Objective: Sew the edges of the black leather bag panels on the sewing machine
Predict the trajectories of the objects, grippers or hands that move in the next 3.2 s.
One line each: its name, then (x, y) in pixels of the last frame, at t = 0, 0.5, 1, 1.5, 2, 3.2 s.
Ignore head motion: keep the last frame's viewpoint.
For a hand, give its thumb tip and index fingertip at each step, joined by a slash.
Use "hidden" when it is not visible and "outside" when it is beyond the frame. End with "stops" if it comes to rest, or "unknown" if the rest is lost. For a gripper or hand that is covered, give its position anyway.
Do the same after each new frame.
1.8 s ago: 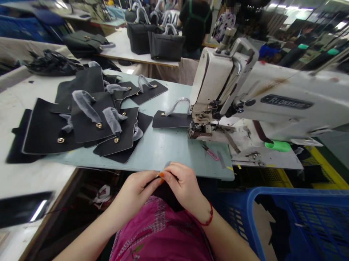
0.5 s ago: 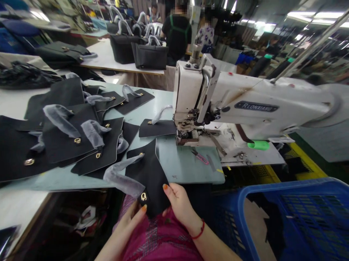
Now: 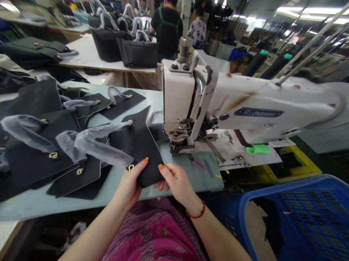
black leather panel with wrapped handle: (139, 147) (155, 148) (157, 147) (157, 142) (156, 144) (151, 141)
left hand: (149, 159)/(150, 160) (163, 138)/(163, 137) (165, 136)/(164, 135) (164, 146)/(163, 148) (164, 146)/(163, 148) (163, 144)/(161, 149)
right hand: (159, 165)/(159, 179) (171, 145)/(168, 161) (171, 145)/(168, 159) (168, 150)/(166, 159) (169, 149)/(165, 163) (168, 145)/(163, 158)

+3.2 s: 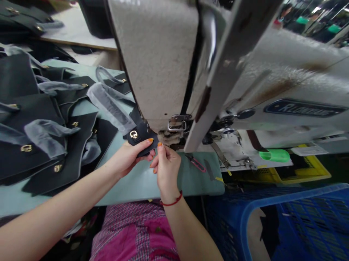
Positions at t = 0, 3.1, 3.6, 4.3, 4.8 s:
black leather panel with wrapped handle: (143, 136) (135, 159) (133, 159) (134, 168) (135, 164)
right hand: (161, 144)/(154, 159) (192, 167)/(192, 161) (163, 159)/(170, 172) (164, 160)/(171, 174) (164, 154)/(171, 169)

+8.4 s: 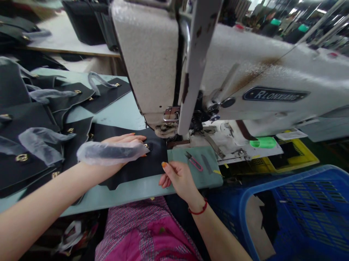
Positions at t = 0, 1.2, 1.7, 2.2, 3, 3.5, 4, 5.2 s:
black leather panel with wrapped handle: (130, 155) (126, 154) (126, 147) (131, 143) (130, 143) (129, 143) (127, 144) (138, 171)
right hand: (163, 162)/(163, 176) (163, 150)/(163, 167) (162, 141)/(162, 158) (161, 139)/(161, 156) (170, 164)/(165, 174) (168, 168)/(163, 178) (168, 169)/(164, 181) (158, 145)/(163, 160)

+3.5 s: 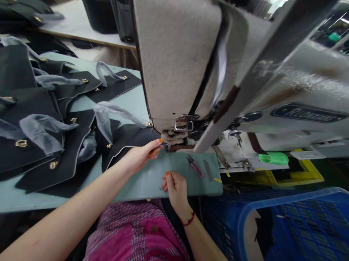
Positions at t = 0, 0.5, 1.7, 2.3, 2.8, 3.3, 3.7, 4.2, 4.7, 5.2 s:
black leather panel with wrapped handle: (131, 142) (129, 143) (137, 174) (155, 176) (159, 186) (156, 195) (156, 194) (157, 196) (158, 199) (157, 192)
left hand: (164, 143)/(155, 151) (163, 140)/(156, 151) (156, 137)/(162, 126) (155, 142)/(157, 136) unknown
right hand: (168, 172)/(162, 181) (168, 172)/(162, 184) (160, 148)/(164, 164) (165, 156)/(171, 168) (165, 178)/(161, 178) (164, 183)/(163, 180) (167, 178)/(169, 194) (169, 180)/(166, 191) (170, 180)/(172, 193) (168, 172)/(173, 186)

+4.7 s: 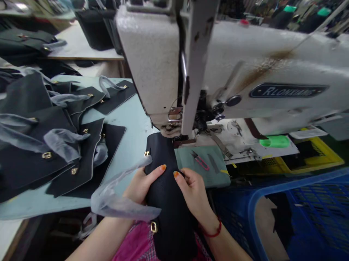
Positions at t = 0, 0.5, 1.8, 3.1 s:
black leather panel with wrapped handle: (166, 190) (165, 184) (159, 162) (150, 154)
left hand: (167, 166)/(166, 164) (166, 159)/(164, 157) (163, 137)/(161, 132) (163, 138)/(164, 136)
right hand: (175, 172)/(179, 185) (173, 165)/(179, 178) (170, 142)/(177, 156) (169, 141)/(168, 152)

